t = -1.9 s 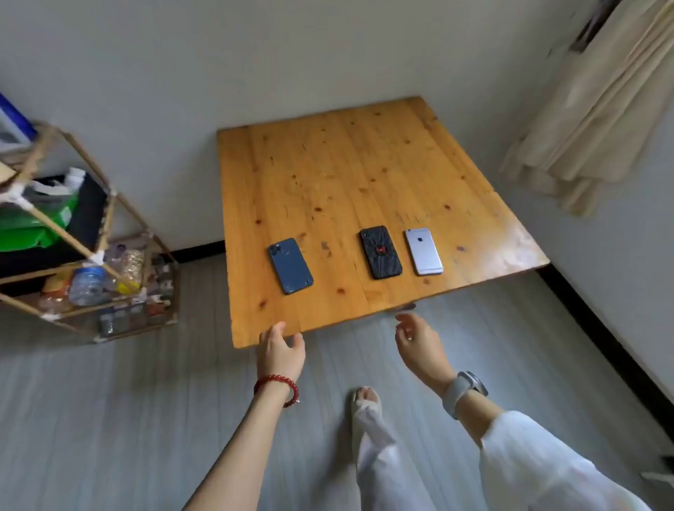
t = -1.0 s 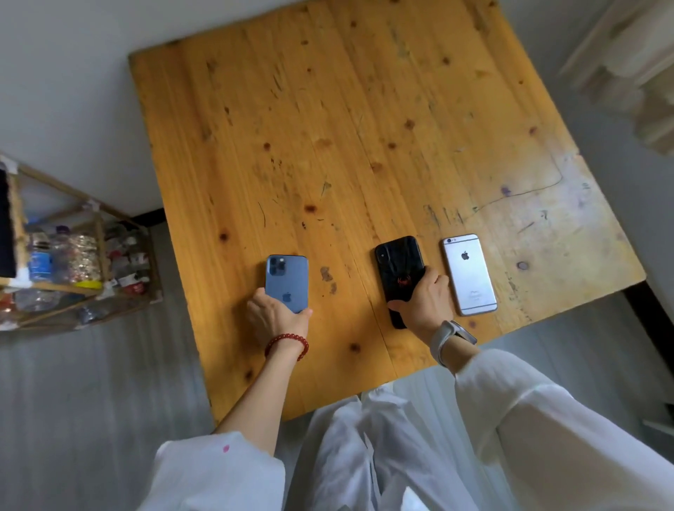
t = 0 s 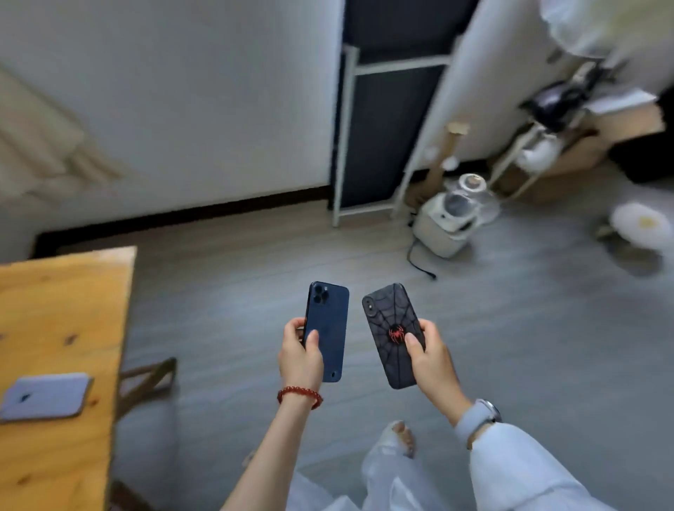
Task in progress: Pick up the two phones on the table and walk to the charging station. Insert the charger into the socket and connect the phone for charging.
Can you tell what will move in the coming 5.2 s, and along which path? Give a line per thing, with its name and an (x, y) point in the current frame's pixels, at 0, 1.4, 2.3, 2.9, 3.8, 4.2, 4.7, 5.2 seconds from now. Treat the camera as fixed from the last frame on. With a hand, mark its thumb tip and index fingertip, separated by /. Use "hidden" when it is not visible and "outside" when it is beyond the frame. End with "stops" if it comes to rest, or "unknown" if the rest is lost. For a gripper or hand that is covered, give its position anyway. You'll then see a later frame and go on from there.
blue smartphone: (326, 330) outside outside outside stops
black phone with red spider case: (395, 335) outside outside outside stops
left hand: (311, 330)/(308, 320) outside outside outside outside outside outside outside
right hand: (408, 334)/(408, 324) outside outside outside outside outside outside outside

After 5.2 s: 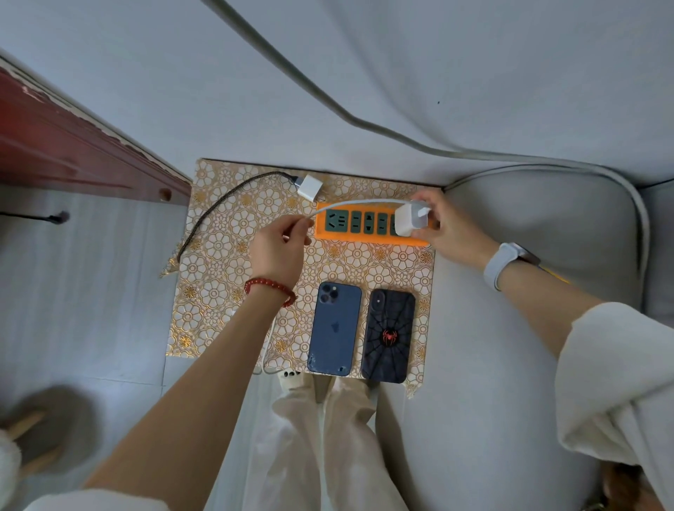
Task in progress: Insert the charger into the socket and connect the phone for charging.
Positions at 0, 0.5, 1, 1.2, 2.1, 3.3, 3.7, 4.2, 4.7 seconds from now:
left hand: (303, 218)/(314, 222) (291, 214)/(304, 217) (299, 246)/(309, 250) (301, 316)/(303, 318) (244, 363)/(259, 323) (235, 379)/(250, 406) (135, 350)/(147, 363) (236, 429)/(245, 420) (133, 411)/(147, 388)
right hand: (411, 234)/(410, 200) (400, 223)/(397, 199) (398, 220)/(398, 198) (400, 234)/(420, 204) (330, 434)/(312, 444) (282, 458)/(270, 469) (367, 411)/(354, 423) (305, 438)/(303, 444) (357, 404)/(341, 404)

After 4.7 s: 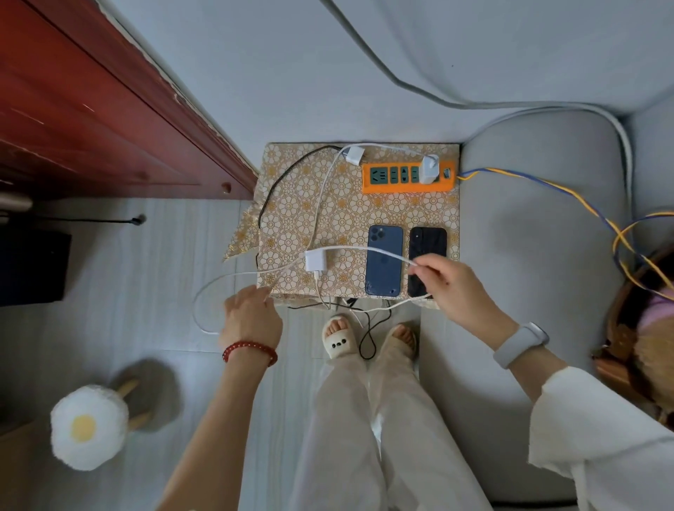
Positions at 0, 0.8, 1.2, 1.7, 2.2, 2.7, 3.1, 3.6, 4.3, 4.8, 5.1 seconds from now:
black phone with red spider case: (428, 256) (428, 256) (428, 256) (428, 256) (428, 256) (431, 260) (426, 261) (406, 231) (409, 227) (413, 241) (415, 249)
left hand: (264, 293)/(267, 285) (253, 273)/(247, 259) (322, 278)/(337, 278) (322, 307)/(332, 303) (366, 312)/(367, 298) (415, 271)/(423, 267) (417, 261)/(416, 259) (394, 237)/(401, 234) (400, 235)/(405, 228) (406, 252)/(405, 243) (408, 261)/(403, 253)
right hand: (416, 267)/(404, 272) (417, 296)/(414, 311) (395, 296)/(396, 308) (456, 259)/(457, 276) (466, 268)/(469, 261) (450, 269)/(444, 266) (466, 260)/(455, 255) (434, 269)/(426, 279) (434, 259)/(424, 275) (434, 276)/(423, 288) (436, 282)/(427, 293)

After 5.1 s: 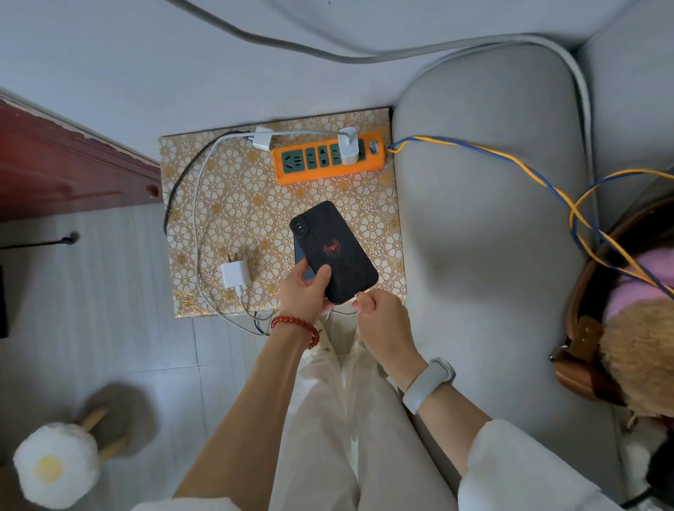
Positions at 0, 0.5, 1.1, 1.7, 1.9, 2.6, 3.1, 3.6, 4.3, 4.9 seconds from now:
black phone with red spider case: (334, 252) (366, 256) stops
white charger with white cable: (235, 274) (235, 274) (235, 274) (235, 274) (235, 274) (244, 262) (237, 240) (299, 137) (317, 142) (315, 145)
left hand: (329, 267)/(327, 255) (354, 268)/(355, 253) (229, 216)/(208, 187) (214, 290)/(219, 291) (302, 329)/(315, 319) (255, 276)/(235, 262) (223, 250)/(206, 239) (211, 223)/(218, 223) (214, 166)/(224, 165) (217, 161)/(228, 161)
right hand: (363, 289)/(357, 302) (394, 276)/(384, 259) (323, 218)/(318, 203) (243, 191)/(231, 193) (345, 234)/(341, 248) (313, 230)/(300, 194) (256, 258)/(245, 223) (307, 154)/(306, 127) (324, 163)/(329, 129) (322, 167)/(325, 136)

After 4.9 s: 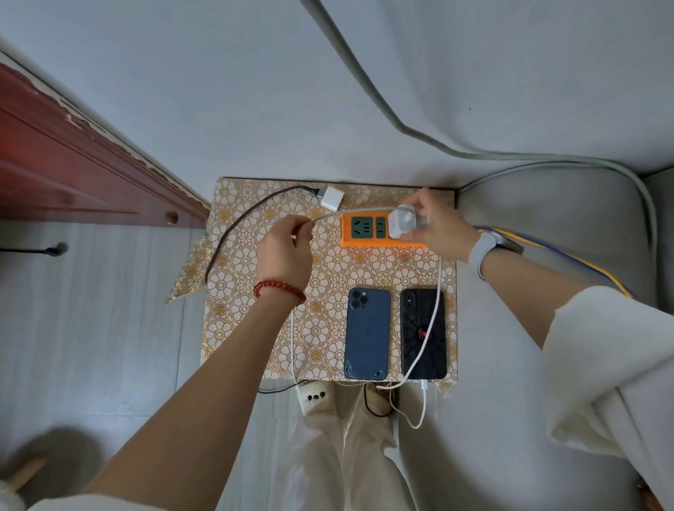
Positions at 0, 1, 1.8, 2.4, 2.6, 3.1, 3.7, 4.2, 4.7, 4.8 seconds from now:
blue smartphone: (368, 333) (368, 333) (368, 333) (368, 333) (368, 333) (368, 333) (370, 337) (346, 342) (336, 335) (336, 337)
left hand: (304, 222)/(311, 222) (319, 317)/(317, 335) (267, 280)/(274, 282) (327, 386)/(341, 396) (320, 401)/(335, 404) (321, 400)/(326, 409) (351, 356)/(358, 346) (337, 360)/(342, 354) (327, 351)/(332, 343) (327, 351)/(332, 342)
right hand: (399, 240)/(405, 210) (407, 234)/(411, 206) (407, 424)/(390, 431) (421, 402)/(403, 439) (399, 395)/(387, 401) (403, 376)/(386, 382) (389, 359)/(374, 365) (388, 408)/(368, 417) (365, 386)/(350, 399) (365, 385)/(348, 397)

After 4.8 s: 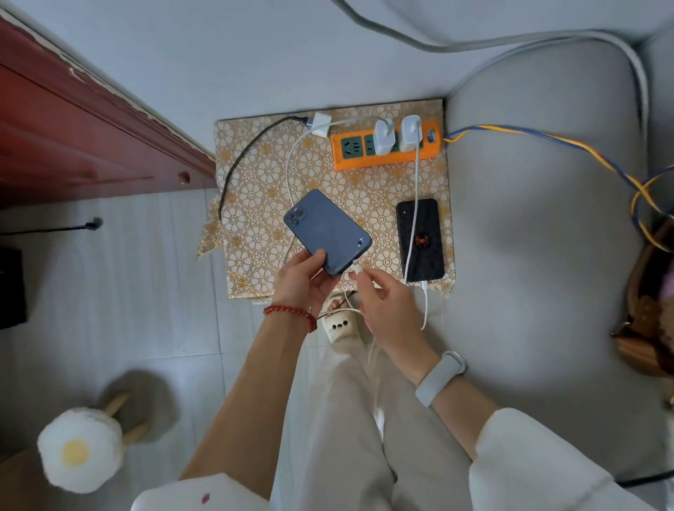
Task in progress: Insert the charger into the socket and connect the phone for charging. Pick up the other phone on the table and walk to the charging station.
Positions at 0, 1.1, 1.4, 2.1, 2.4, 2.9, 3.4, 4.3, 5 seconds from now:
blue smartphone: (327, 232) (367, 236) (374, 237) (378, 235) (378, 235) (378, 235) (378, 235) hidden hidden
left hand: (326, 252)/(328, 243) (357, 259)/(353, 249) (360, 259)/(354, 249) (313, 180)/(305, 173) (353, 247)/(357, 254) (367, 242)/(364, 249) (226, 244)/(221, 233) outside outside
right hand: (358, 270)/(344, 282) (413, 235)/(409, 228) (436, 234)/(426, 231) (421, 230)/(413, 225) (429, 255)/(418, 256) (441, 226)/(436, 212) (298, 228)/(292, 216) outside outside

